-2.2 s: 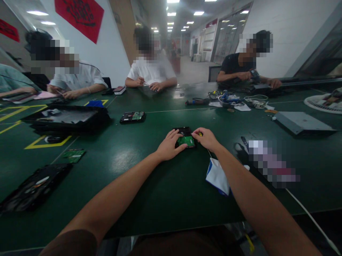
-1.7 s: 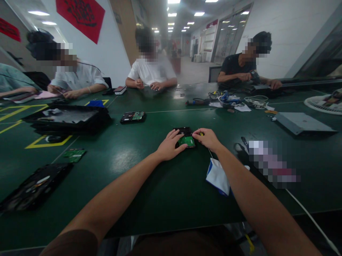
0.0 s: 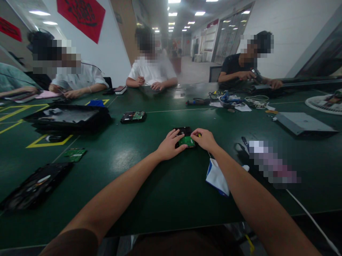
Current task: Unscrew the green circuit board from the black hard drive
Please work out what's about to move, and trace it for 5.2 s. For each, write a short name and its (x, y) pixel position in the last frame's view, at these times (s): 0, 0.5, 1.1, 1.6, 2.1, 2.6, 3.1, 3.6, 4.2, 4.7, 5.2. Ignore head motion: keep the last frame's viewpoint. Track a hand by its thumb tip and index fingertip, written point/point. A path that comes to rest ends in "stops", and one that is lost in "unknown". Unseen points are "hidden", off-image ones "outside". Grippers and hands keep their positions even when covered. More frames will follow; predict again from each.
yellow and black screwdriver: (199, 134) (202, 132) (210, 119) (200, 121) stops
right hand: (192, 135)/(192, 136) (197, 130)/(196, 131) (206, 120)/(210, 113) (199, 127)/(202, 110) (199, 126)/(203, 109) (196, 125)/(204, 110) (197, 126)/(204, 110) (197, 126)/(204, 110) (197, 126)/(204, 110) (197, 125)/(204, 110) (196, 126)/(201, 110)

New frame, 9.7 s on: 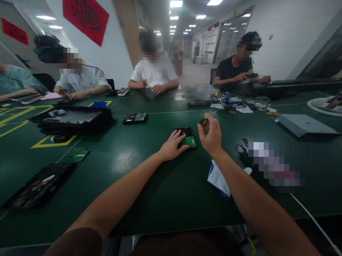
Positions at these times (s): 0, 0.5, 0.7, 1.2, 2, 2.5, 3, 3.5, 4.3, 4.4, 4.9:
yellow and black screwdriver: (203, 122) (203, 121) (201, 120) (199, 122) (201, 121) (200, 119) (198, 116) (198, 111) (200, 115) stops
right hand: (200, 126)/(205, 113) (201, 125)/(204, 113) (201, 123)/(200, 113) (200, 116)/(197, 116) (204, 115)/(201, 116) (202, 112)/(198, 113) (200, 109)/(197, 111) (199, 106)/(196, 107) (201, 109)/(198, 111) stops

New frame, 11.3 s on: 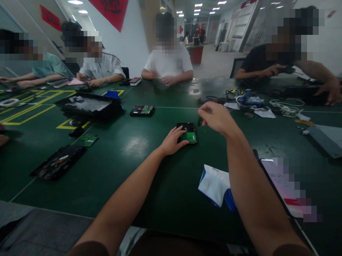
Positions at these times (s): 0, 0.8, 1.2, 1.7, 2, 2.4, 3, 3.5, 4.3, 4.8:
yellow and black screwdriver: (199, 119) (200, 117) (201, 119) (201, 119) (200, 118) (200, 115) (200, 115) (205, 112) (212, 120) (216, 124)
left hand: (188, 142)/(187, 131) (188, 142)/(187, 131) (188, 142)/(187, 131) (188, 142)/(187, 131) (188, 142)/(187, 131) (188, 142)/(187, 131) (188, 142)/(187, 131) (188, 143)/(186, 132) (191, 148)/(191, 136) (192, 148)/(192, 136)
right hand: (198, 111)/(198, 113) (199, 108)/(196, 112) (200, 109)/(198, 112) (200, 109)/(198, 111) (200, 109)/(200, 111) (201, 108)/(196, 110) (201, 109)/(202, 106) (202, 114)/(205, 105) (208, 126)/(215, 112) (210, 130)/(221, 117)

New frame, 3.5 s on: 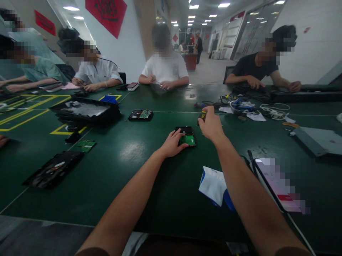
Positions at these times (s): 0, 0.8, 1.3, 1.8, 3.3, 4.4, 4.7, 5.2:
yellow and black screwdriver: (203, 117) (209, 124) (213, 128) stops
left hand: (187, 146)/(185, 135) (191, 151)/(190, 139) stops
right hand: (200, 119)/(202, 110) (206, 129)/(212, 117) (208, 133)/(218, 121) stops

